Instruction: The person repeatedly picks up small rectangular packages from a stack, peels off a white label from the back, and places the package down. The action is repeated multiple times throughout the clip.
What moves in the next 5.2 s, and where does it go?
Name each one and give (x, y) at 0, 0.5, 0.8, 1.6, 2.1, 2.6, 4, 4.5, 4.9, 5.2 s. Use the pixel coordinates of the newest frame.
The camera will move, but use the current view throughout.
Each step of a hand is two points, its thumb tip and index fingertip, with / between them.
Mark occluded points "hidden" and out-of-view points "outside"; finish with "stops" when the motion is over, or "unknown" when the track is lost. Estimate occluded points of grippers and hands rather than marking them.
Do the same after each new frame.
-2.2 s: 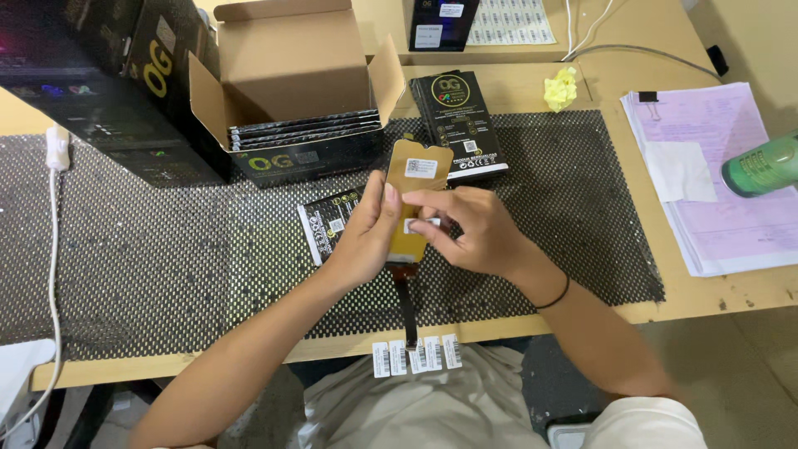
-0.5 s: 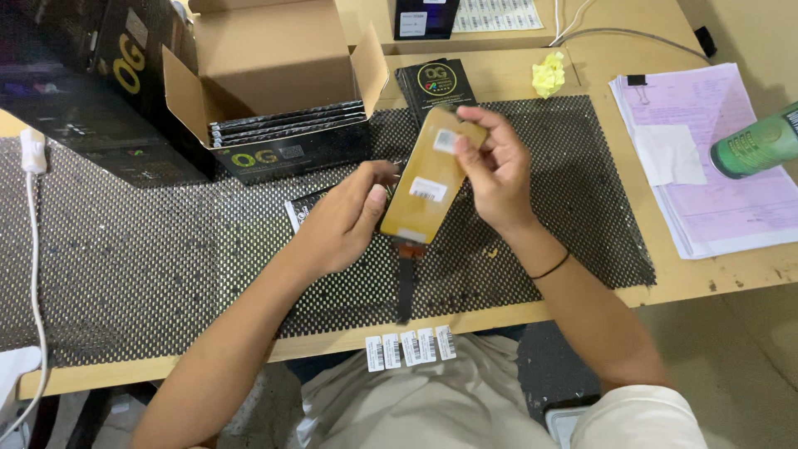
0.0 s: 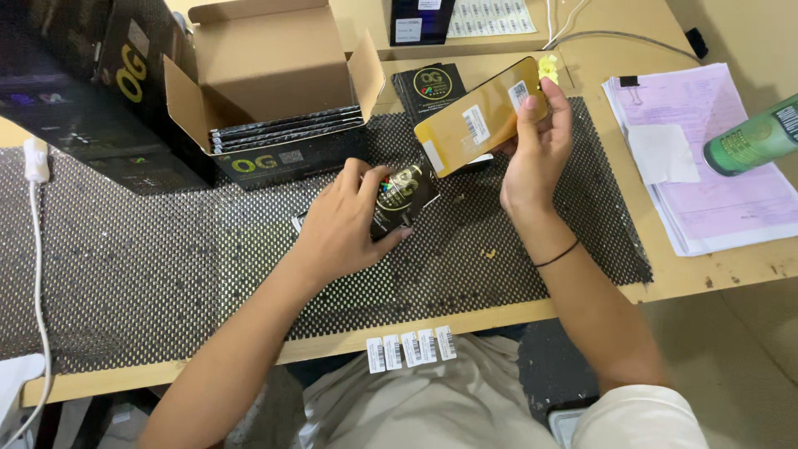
gold-backed phone screen: (480, 118) (415, 142) hidden hidden hidden hidden hidden hidden hidden hidden
black OG pouch: (380, 203) (360, 183) (362, 188) hidden hidden hidden hidden hidden hidden hidden
black OG pouch: (434, 94) (434, 94) (434, 94) (451, 118) (352, 170) (367, 196) (323, 199) stops
gold-backed phone screen: hidden hidden hidden hidden hidden hidden (428, 186) (447, 147) (448, 122) (438, 125)
left hand: (409, 232)/(387, 173) (409, 218)/(369, 139) (361, 178)/(366, 140) (335, 126)/(323, 82) (413, 228)/(302, 119) (394, 227)/(418, 158) (410, 209)/(403, 212) (424, 220)/(426, 204) (403, 205)/(423, 239) (414, 212)/(418, 226)
right hand: (530, 101)/(544, 83) (429, 166)/(423, 142) (408, 195)/(403, 167) (471, 129)/(485, 123) (384, 222)/(387, 192) (430, 183)/(424, 171) (450, 178)/(432, 188) (443, 195)/(447, 181) (453, 175)/(451, 157) (444, 177)/(438, 153)

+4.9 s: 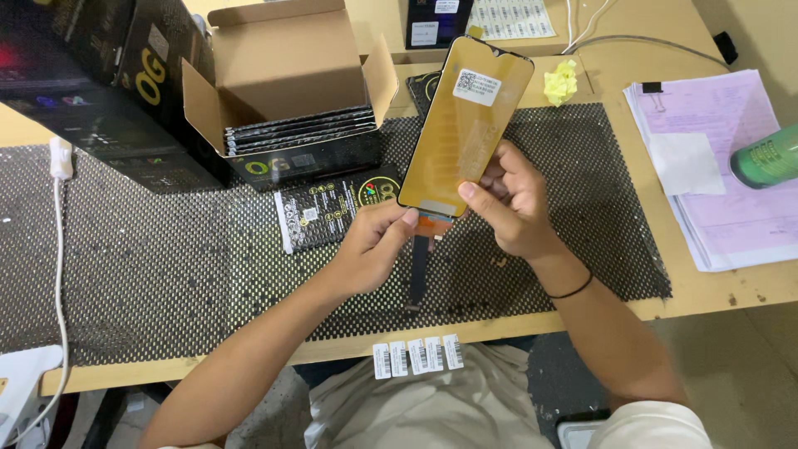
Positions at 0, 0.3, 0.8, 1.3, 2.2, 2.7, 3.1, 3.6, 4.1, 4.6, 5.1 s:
gold-backed phone screen: (464, 128) (454, 131) (457, 128) (539, 80) (513, 107) (455, 124) (407, 199) (408, 216) (421, 172) (418, 174) (417, 147)
left hand: (415, 211)/(434, 246) (426, 219)/(430, 233) (428, 217)/(424, 215) (432, 225)/(436, 183) (444, 283)/(453, 259) (433, 231)/(455, 229) (429, 246)/(432, 242) (420, 231)/(426, 220) (441, 252)/(445, 259) (417, 219)/(421, 218) (384, 183)/(364, 152)
right hand: (467, 182)/(466, 163) (457, 184)/(452, 159) (450, 186)/(453, 163) (517, 137)/(523, 118) (506, 148)/(514, 120) (457, 183)/(455, 155) (438, 214)/(408, 210) (433, 210)/(403, 236) (458, 232)/(430, 209) (457, 219)/(422, 187) (489, 133)/(493, 127)

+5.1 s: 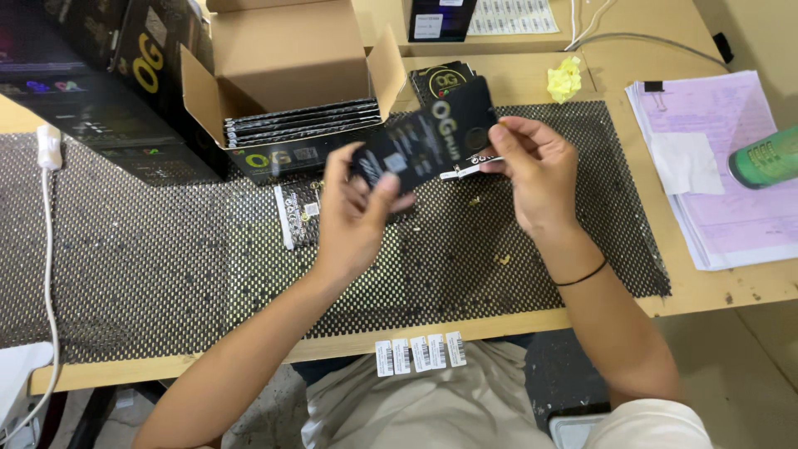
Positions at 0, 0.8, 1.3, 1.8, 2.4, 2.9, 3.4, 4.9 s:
gold-backed phone screen: (424, 143) (382, 79) (427, 111) (419, 102) (418, 124) (441, 211) (441, 183) (438, 147)
left hand: (392, 179)/(371, 147) (381, 176)/(356, 130) (395, 210)/(384, 157) (392, 198)/(381, 145) (396, 192)/(388, 139) (381, 183)/(410, 188) (390, 180)/(411, 198) (373, 166)/(400, 155)
right hand: (496, 131)/(500, 124) (527, 173)/(528, 168) (523, 173)/(526, 172) (513, 158)/(517, 158) (519, 139)/(525, 143) (522, 148)/(525, 156) (522, 152)/(523, 157) (514, 146)/(510, 105)

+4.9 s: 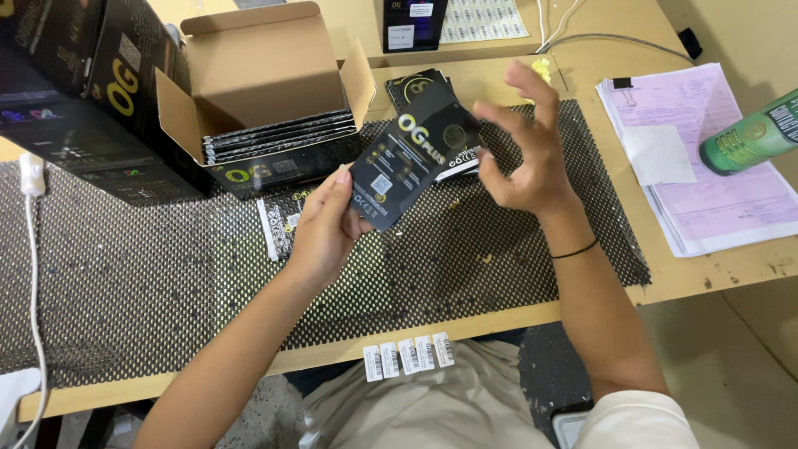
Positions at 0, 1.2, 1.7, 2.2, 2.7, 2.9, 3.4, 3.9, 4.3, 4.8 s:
gold-backed phone screen: (411, 155) (377, 174) (382, 164) (366, 153) (375, 157) (379, 162) (369, 151) (378, 158) (381, 170) (367, 182)
white barcode label: (443, 349) (446, 308) (447, 103) (411, 240) (429, 150) (423, 173) (411, 239) (416, 223) (421, 221) (419, 230)
left hand: (349, 177)/(376, 164) (400, 236)/(357, 146) (396, 225)/(362, 141) (388, 217)/(348, 132) (397, 236)/(357, 138) (396, 243)/(358, 136) (381, 227)/(344, 131) (387, 218)/(353, 134) (393, 216)/(370, 162) (392, 199)/(371, 167)
right hand: (485, 150)/(476, 111) (444, 323)/(458, 320) (420, 185)/(422, 123) (408, 268)/(423, 266) (420, 220)/(440, 148) (408, 220)/(446, 156) (460, 265)/(412, 207) (412, 232)/(398, 192) (415, 219)/(399, 198) (408, 229)/(399, 219)

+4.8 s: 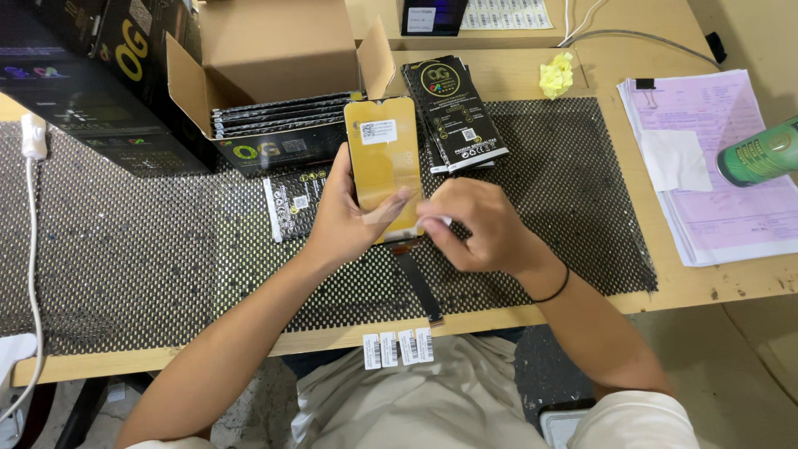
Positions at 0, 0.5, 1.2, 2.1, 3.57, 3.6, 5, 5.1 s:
black OG pouch: (302, 202) (302, 202) (302, 202) (302, 202) (350, 205) (349, 205) hidden hidden
gold-backed phone screen: (384, 170) (389, 171) (417, 190) (401, 180) (489, 117) (488, 117) hidden hidden
white barcode label: (435, 222) (419, 221) (418, 212) (405, 202) (479, 126) (478, 126) hidden hidden
black OG pouch: (455, 112) (455, 112) (455, 112) (455, 112) (455, 112) (455, 112) (456, 112) (469, 103)
left hand: (408, 188)/(388, 154) (383, 162)/(391, 154) (392, 186)/(419, 181) (364, 166)/(402, 153) (417, 222)/(383, 140) (422, 222)/(387, 133) (330, 81)/(312, 81) (334, 101)/(323, 76)
right hand: (424, 221)/(415, 209) (408, 224)/(399, 213) (412, 219)/(419, 184) (410, 195)/(398, 182) (537, 109)/(552, 81) (538, 110)/(555, 82) (474, 129)/(485, 127) (491, 124)/(504, 113)

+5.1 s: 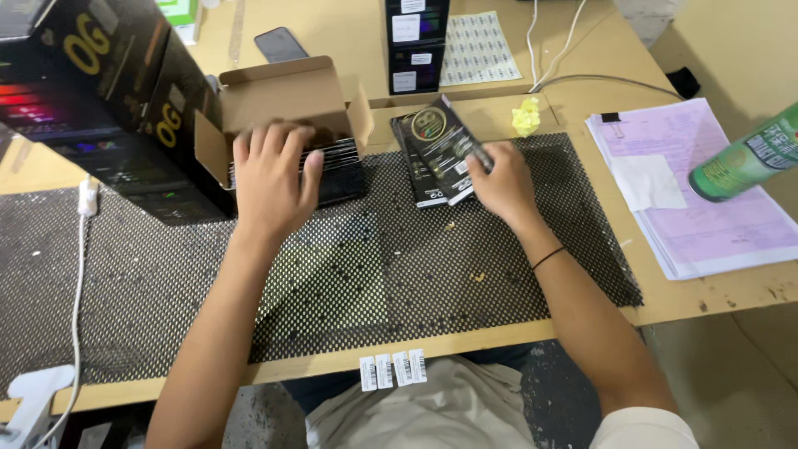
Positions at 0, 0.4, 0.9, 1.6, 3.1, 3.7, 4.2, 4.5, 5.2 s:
black OG pouch: (445, 147) (337, 197) (350, 213) (327, 227) stops
gold-backed phone screen: hidden hidden hidden (424, 219) (418, 169) (421, 171) (477, 117) (453, 132) (422, 158)
left hand: (321, 153)/(314, 135) (394, 239)/(359, 158) (373, 217)/(390, 190) (398, 242)/(395, 245) (404, 245)/(411, 243) (410, 241)/(415, 239) (416, 260)/(408, 213) (417, 280)/(418, 259) (411, 279)/(406, 267)
right hand: (468, 163)/(480, 153) (376, 262)/(375, 235) (412, 224)/(410, 211) (449, 182)/(449, 205) (430, 211)/(430, 229) (420, 203)/(424, 222) (484, 157)/(477, 176) (471, 169)/(466, 185) (447, 198)/(440, 210)

